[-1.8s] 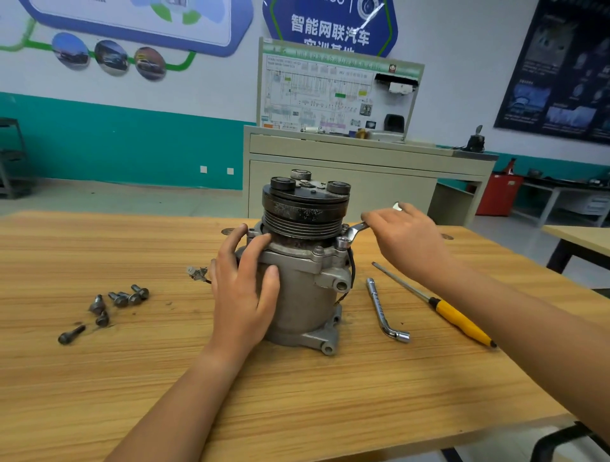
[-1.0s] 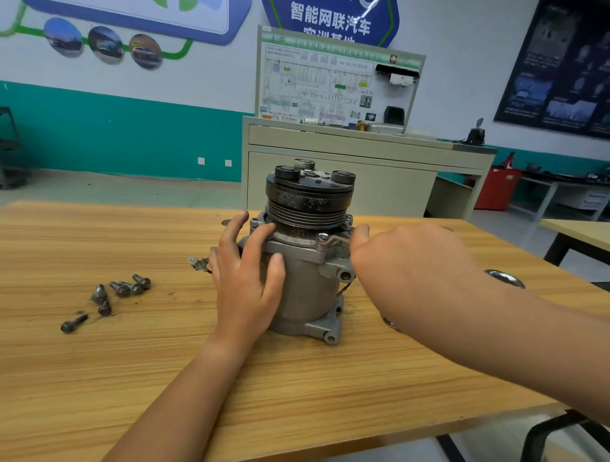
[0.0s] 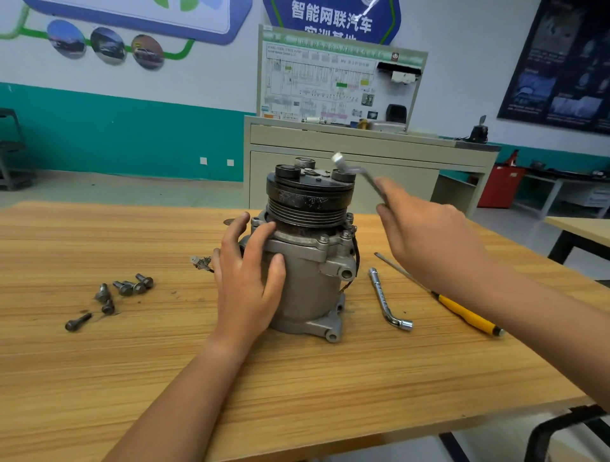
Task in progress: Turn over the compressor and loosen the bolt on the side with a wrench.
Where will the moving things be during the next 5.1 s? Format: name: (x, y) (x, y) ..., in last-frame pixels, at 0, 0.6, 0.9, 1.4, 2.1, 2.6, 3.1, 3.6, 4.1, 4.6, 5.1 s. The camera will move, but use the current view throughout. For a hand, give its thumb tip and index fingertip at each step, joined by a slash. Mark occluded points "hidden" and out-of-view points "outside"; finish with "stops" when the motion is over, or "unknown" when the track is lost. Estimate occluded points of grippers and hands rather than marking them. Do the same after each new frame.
silver offset ring wrench: (380, 191) (402, 250) (401, 243) (384, 191) (401, 214) (401, 216) (380, 200) (408, 205) (402, 217) (388, 208) (386, 210)
right hand: (383, 213)/(378, 190) (376, 251)/(350, 234) (388, 233)/(344, 197) (392, 208)/(385, 189) (392, 219)/(379, 213) (392, 225)/(379, 216) (394, 201)/(375, 191) (403, 204)/(398, 200) (386, 217)/(374, 214) (380, 215)/(376, 207) (391, 210)/(375, 197)

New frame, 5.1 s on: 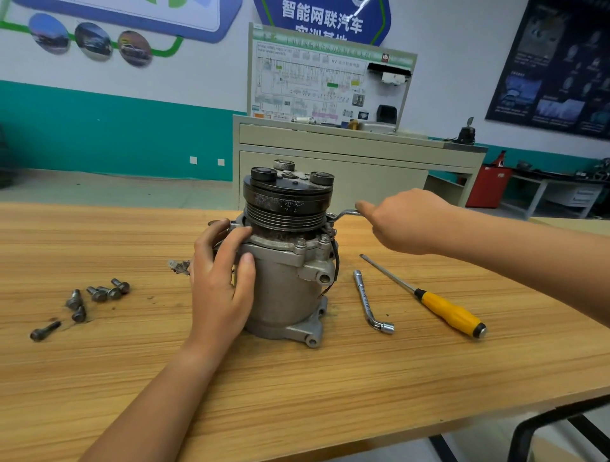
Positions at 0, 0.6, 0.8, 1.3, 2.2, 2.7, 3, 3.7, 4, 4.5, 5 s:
silver offset ring wrench: (367, 212) (367, 187) (392, 193) (391, 253) (372, 233) (344, 210) (389, 214) (373, 231) (389, 234) (374, 236) (374, 234)
left hand: (244, 252)/(249, 227) (264, 257)/(232, 210) (266, 258)/(229, 218) (259, 254)/(232, 228) (252, 253)/(230, 224) (253, 258)/(233, 223) (252, 257)/(231, 223) (251, 255)/(231, 224) (251, 255)/(232, 228) (249, 254)/(217, 213) (249, 255)/(222, 212)
right hand: (371, 213)/(357, 199) (363, 190)/(362, 183) (385, 206)/(384, 205) (373, 248)/(363, 230) (372, 235)/(358, 219) (363, 210)/(352, 205) (385, 227)/(383, 220) (371, 248)/(367, 230) (373, 241)/(358, 214) (381, 239)/(365, 215) (363, 240)/(357, 223)

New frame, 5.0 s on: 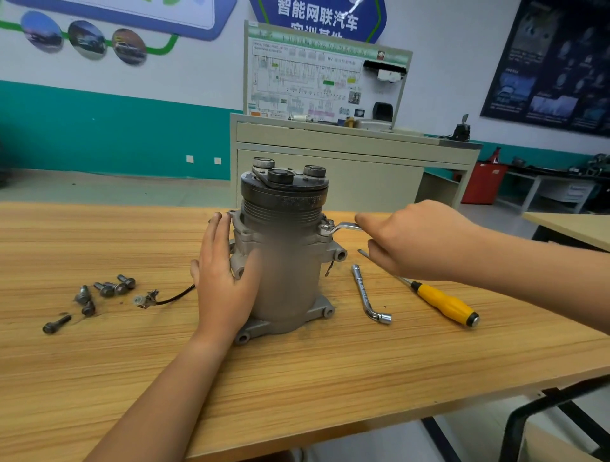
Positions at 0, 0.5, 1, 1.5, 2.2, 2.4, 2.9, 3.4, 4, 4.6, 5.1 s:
silver offset ring wrench: (372, 228) (346, 205) (376, 202) (386, 251) (344, 216) (352, 206) (372, 235) (390, 237) (391, 236) (387, 217) (372, 233)
left hand: (254, 249)/(226, 208) (256, 250)/(219, 209) (255, 251)/(212, 206) (256, 251)/(215, 208) (256, 249)/(214, 208) (257, 251)/(223, 207) (256, 251)/(237, 213) (254, 249)/(232, 214) (256, 247)/(233, 212) (254, 248)/(232, 212) (256, 251)/(236, 215)
right hand: (362, 234)/(356, 218) (365, 211)/(349, 202) (374, 212)/(361, 183) (379, 248)/(354, 223) (364, 216)/(350, 213) (364, 209)/(351, 198) (379, 236)/(350, 211) (382, 231)/(356, 215) (377, 231)/(350, 206) (381, 219)/(353, 207) (377, 241)/(342, 206)

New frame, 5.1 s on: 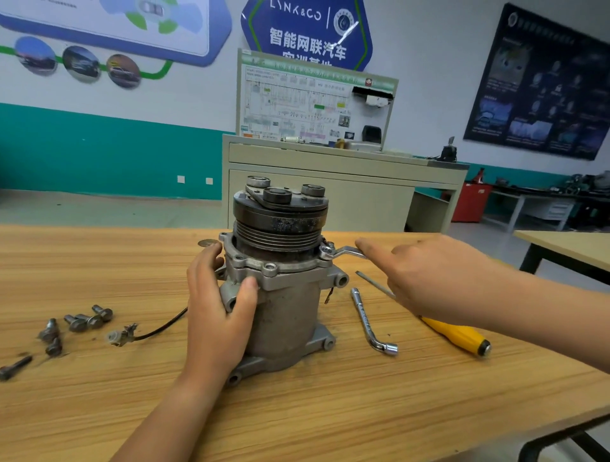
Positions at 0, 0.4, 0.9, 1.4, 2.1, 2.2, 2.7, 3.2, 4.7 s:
metal compressor with black pulley: (276, 276) (277, 277) (277, 276) (277, 275) (268, 275) stops
silver offset ring wrench: (376, 256) (351, 224) (385, 222) (389, 263) (380, 273) (382, 273) (389, 269) (387, 257) (360, 298)
left hand: (249, 279)/(227, 238) (248, 281)/(221, 241) (249, 282)/(221, 243) (235, 283)/(214, 244) (207, 260)/(212, 248) (206, 259)/(213, 258) (196, 270)/(208, 278) (212, 264)/(212, 272) (216, 273)/(205, 249)
right hand: (382, 265)/(343, 227) (372, 224)/(351, 215) (368, 226)/(359, 212) (384, 265)/(367, 231) (362, 268)/(332, 231) (358, 267)/(331, 233) (368, 264)/(356, 253) (362, 258)/(345, 227) (367, 297)/(356, 291)

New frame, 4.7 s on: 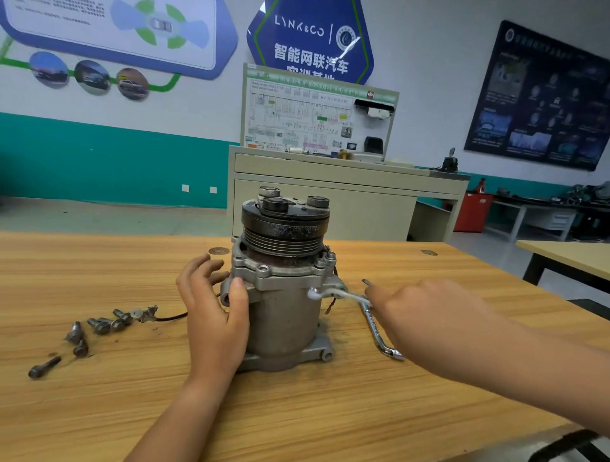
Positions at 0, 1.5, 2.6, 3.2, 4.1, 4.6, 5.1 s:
silver offset ring wrench: (372, 303) (372, 246) (394, 262) (375, 253) (382, 278) (376, 266) (373, 241)
left hand: (238, 279)/(226, 256) (227, 275)/(228, 292) (233, 279)/(229, 294) (225, 283)/(230, 295) (226, 278)/(233, 295) stops
right hand: (378, 302)/(367, 297) (383, 248)/(375, 244) (386, 258)/(364, 249) (374, 254)/(366, 249) (366, 276)/(375, 278) (399, 266)/(374, 257) (386, 241)/(365, 221)

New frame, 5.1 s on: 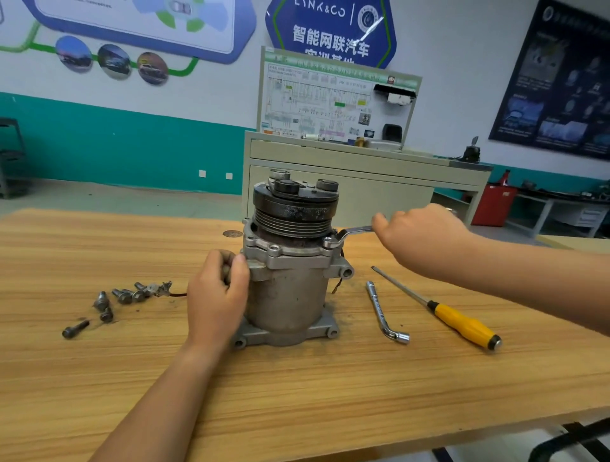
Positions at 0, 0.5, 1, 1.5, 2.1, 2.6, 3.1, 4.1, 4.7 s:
silver offset ring wrench: (381, 227) (393, 186) (388, 256) (399, 250) (376, 228) (373, 202) (387, 250) (386, 242) (350, 221)
right hand: (394, 226)/(375, 206) (388, 201)/(390, 198) (384, 255)/(387, 259) (393, 252)/(386, 255) (389, 228)/(377, 223) (370, 209)/(376, 209) (394, 250)/(385, 247) (386, 247)/(374, 234) (362, 221)/(345, 209)

